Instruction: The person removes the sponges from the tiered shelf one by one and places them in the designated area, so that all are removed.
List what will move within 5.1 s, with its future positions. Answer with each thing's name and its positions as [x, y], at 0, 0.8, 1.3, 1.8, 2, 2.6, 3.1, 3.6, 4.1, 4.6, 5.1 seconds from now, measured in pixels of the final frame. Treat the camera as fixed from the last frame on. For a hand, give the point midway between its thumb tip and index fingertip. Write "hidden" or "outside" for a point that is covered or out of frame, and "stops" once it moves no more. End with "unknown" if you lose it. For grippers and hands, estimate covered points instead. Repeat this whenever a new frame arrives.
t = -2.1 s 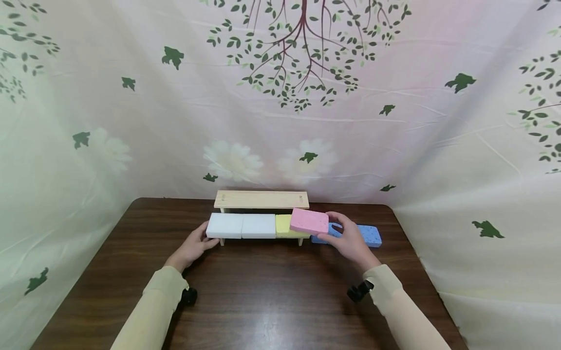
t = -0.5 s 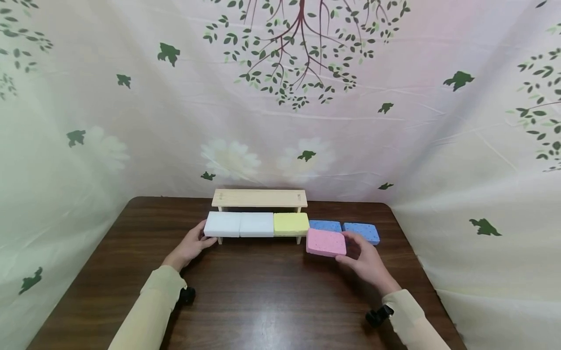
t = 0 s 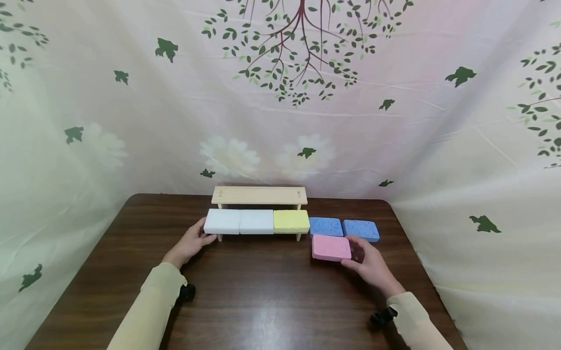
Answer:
right hand: [349, 250] [348, 255] [347, 254] [347, 253] [346, 253] [347, 253] [347, 249] [333, 238] [315, 226] [308, 220] [306, 220]

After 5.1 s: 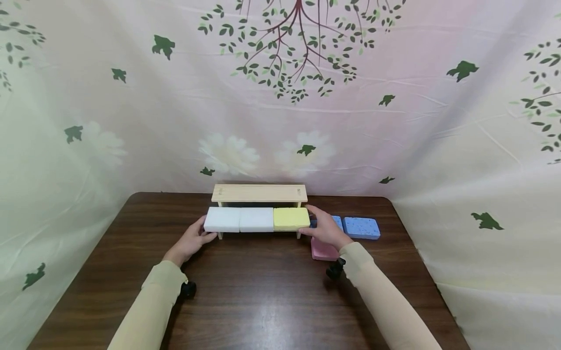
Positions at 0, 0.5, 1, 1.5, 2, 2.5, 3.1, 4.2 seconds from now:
yellow sponge: [292, 219] [291, 219] [294, 220] [297, 220] [301, 221] [307, 224] [320, 226] [346, 235]
right hand: [306, 218] [306, 218] [308, 220] [312, 220] [316, 222] [322, 224] [335, 228] [363, 236]

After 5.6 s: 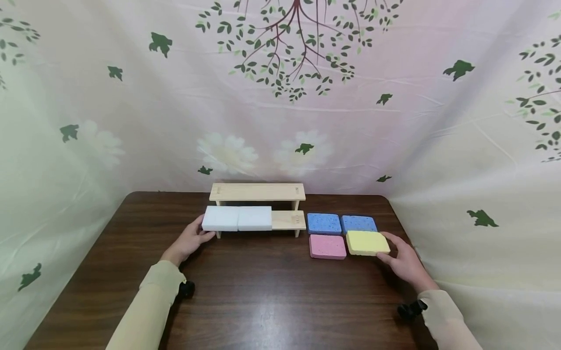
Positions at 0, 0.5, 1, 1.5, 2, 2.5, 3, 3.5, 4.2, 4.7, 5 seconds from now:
right hand: [387, 246] [386, 250] [384, 252] [383, 253] [383, 252] [386, 248] [369, 233] [335, 228] [309, 229] [290, 226] [283, 223]

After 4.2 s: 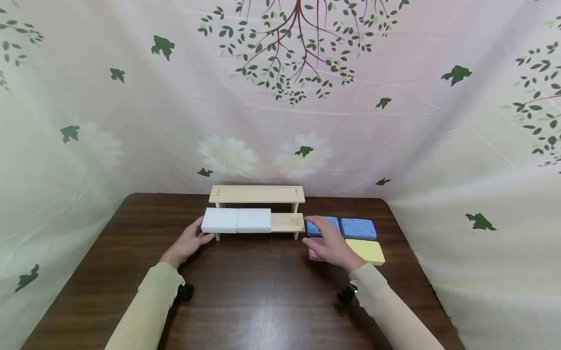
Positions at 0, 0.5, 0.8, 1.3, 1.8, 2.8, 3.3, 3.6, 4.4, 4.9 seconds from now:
white sponge: [254, 221] [254, 221] [254, 221] [254, 221] [254, 221] [255, 220] [257, 219] [262, 219] [273, 224] [281, 227]
right hand: [308, 231] [289, 228] [282, 225] [276, 221] [270, 219] [270, 220] [273, 220] [276, 221] [288, 225] [297, 228]

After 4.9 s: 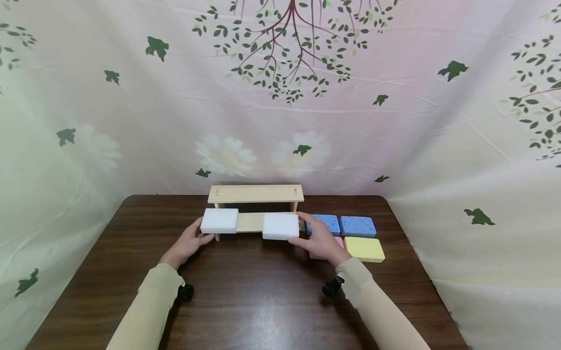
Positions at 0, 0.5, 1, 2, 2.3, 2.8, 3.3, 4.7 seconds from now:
white sponge: [280, 227] [291, 230] [299, 236] [318, 251] [323, 257] [328, 266] [331, 272] [334, 274]
right hand: [296, 227] [306, 233] [315, 239] [333, 255] [339, 261] [345, 270] [347, 275] [351, 276]

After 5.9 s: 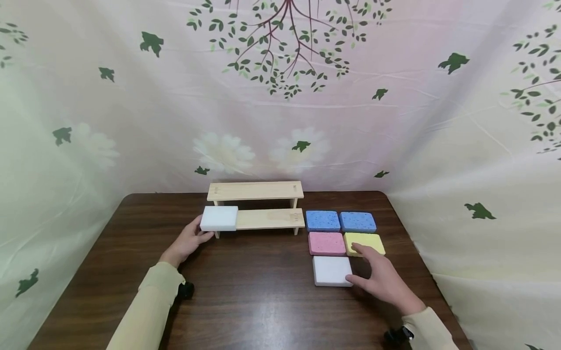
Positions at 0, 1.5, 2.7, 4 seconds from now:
right hand: [355, 263] [272, 229] [240, 219] [234, 218]

